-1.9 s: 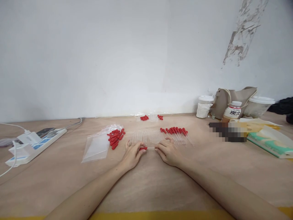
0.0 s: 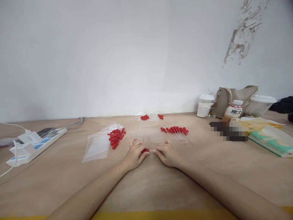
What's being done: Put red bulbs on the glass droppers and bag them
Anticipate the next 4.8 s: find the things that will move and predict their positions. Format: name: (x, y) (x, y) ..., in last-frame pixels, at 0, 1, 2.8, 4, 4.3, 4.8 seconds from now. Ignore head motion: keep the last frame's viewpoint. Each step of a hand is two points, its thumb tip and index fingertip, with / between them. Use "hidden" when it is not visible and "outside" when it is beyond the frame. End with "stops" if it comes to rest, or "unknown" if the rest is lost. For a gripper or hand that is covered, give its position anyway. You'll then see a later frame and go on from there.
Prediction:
red rubber bulb: hidden hidden hidden (139, 132) (139, 135) (144, 147)
clear glass dropper tube: hidden hidden hidden (169, 135) (169, 135) (153, 146)
left hand: (148, 153)/(148, 153) (145, 153)/(149, 152) (123, 133)/(122, 129) (140, 133)/(139, 133) (140, 137)/(140, 135) (146, 150)/(142, 151)
right hand: (155, 151)/(157, 156) (172, 133)/(177, 139) (169, 133)/(171, 137) (172, 135)/(173, 137) (171, 135)/(171, 137) (159, 146)/(157, 148)

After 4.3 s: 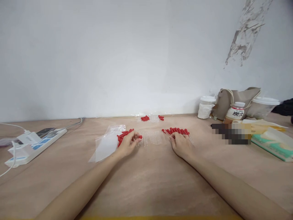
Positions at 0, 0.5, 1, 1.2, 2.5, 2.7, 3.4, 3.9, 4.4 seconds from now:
red rubber bulb: (139, 137) (145, 149) (145, 149) (147, 152) (143, 153) (143, 153) (164, 126) (172, 129) hidden
clear glass dropper tube: (169, 137) (154, 148) (153, 148) (154, 151) (153, 153) (153, 152) (171, 134) (176, 137) hidden
left hand: (140, 138)/(140, 136) (146, 152)/(142, 153) (148, 151)/(149, 148) (149, 153)/(150, 154) (147, 155)/(146, 154) (148, 154)/(148, 155) (143, 153)/(145, 141) (143, 153)/(146, 146) (143, 153)/(146, 148)
right hand: (171, 137)/(172, 139) (160, 148)/(157, 150) (159, 150)/(156, 150) (158, 150)/(155, 151) (158, 152)/(159, 154) (158, 152)/(159, 155) (173, 135)/(174, 139) (175, 136)/(178, 144) (175, 136)/(179, 143)

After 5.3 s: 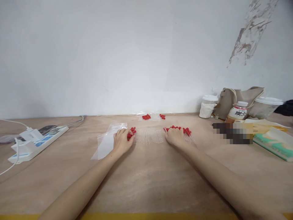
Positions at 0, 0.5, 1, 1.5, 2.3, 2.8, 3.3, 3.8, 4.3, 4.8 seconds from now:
red rubber bulb: hidden hidden (142, 141) (146, 146) (149, 151) (146, 152) (146, 153) (153, 140) (179, 126) (187, 129)
clear glass dropper tube: hidden (163, 140) (159, 141) (155, 145) (155, 150) (155, 151) (155, 153) (160, 143) (183, 133) hidden
left hand: (134, 136)/(132, 135) (136, 130)/(135, 132) (143, 142)/(146, 141) (144, 147)/(149, 143) (150, 152)/(152, 154) (151, 154)/(150, 155) (151, 154)/(150, 155) (147, 151)/(149, 142) (147, 152)/(150, 149) (147, 152)/(149, 151)
right hand: (167, 133)/(170, 135) (166, 140)/(168, 141) (165, 143)/(162, 141) (162, 147)/(158, 146) (164, 148)/(157, 149) (160, 151)/(158, 154) (157, 152)/(157, 156) (163, 144)/(164, 146) (183, 131)/(183, 133) (186, 132)/(187, 134)

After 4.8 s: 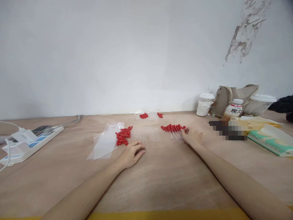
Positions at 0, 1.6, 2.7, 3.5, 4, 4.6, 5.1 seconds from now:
red rubber bulb: hidden (133, 129) (145, 148) (146, 153) (144, 151) (167, 124) hidden
clear glass dropper tube: hidden hidden (152, 147) (154, 152) (152, 151) (170, 131) hidden
left hand: (144, 151)/(146, 150) (134, 131)/(136, 132) (147, 149)/(150, 149) (150, 156)/(149, 158) (146, 152)/(147, 151) (142, 150)/(144, 150) (142, 150)/(144, 151)

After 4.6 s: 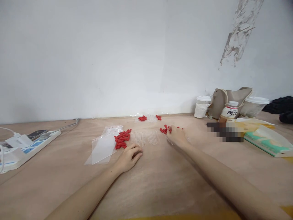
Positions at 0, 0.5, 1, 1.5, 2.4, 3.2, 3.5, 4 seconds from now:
red rubber bulb: hidden hidden hidden hidden (141, 150) (146, 156) (145, 157) (147, 155)
clear glass dropper tube: hidden hidden hidden (160, 140) (153, 149) (153, 154) stops
left hand: (141, 153)/(144, 154) (141, 153)/(144, 154) (138, 146)/(139, 146) (133, 125)/(131, 122) (144, 152)/(146, 152) (148, 157)/(148, 160) (148, 158)/(147, 161) (146, 156)/(151, 150)
right hand: (170, 131)/(170, 131) (167, 134)/(169, 133) (159, 136)/(160, 137) (164, 142)/(166, 143) (159, 150)/(155, 150) (158, 153)/(155, 156) (157, 156)/(154, 158) (157, 156)/(157, 157)

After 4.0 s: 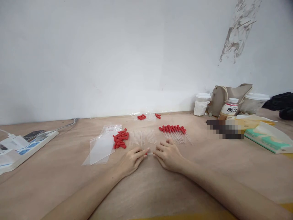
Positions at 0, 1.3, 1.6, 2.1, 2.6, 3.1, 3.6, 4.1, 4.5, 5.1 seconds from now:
red rubber bulb: (146, 154) (155, 130) stops
clear glass dropper tube: (152, 153) (157, 136) stops
red rubber bulb: hidden hidden hidden hidden (126, 120) (135, 147) (142, 147) (144, 152) stops
clear glass dropper tube: hidden hidden hidden (161, 133) (166, 139) (152, 140) (150, 147) (151, 152) stops
left hand: (145, 155)/(150, 149) (142, 153)/(144, 151) (142, 154)/(145, 152) (126, 127)/(122, 128) (131, 121)/(128, 123) (142, 147)/(140, 148) (142, 149)/(145, 148) (145, 153)/(148, 155) (146, 155)/(147, 156) (147, 155)/(146, 156)
right hand: (156, 155)/(156, 156) (157, 133)/(159, 135) (155, 134)/(156, 133) (164, 136)/(165, 140) (169, 141)/(166, 138) (157, 142)/(156, 144) (156, 148)/(155, 149) (156, 150)/(154, 152) (156, 152)/(155, 155) (153, 153)/(154, 155)

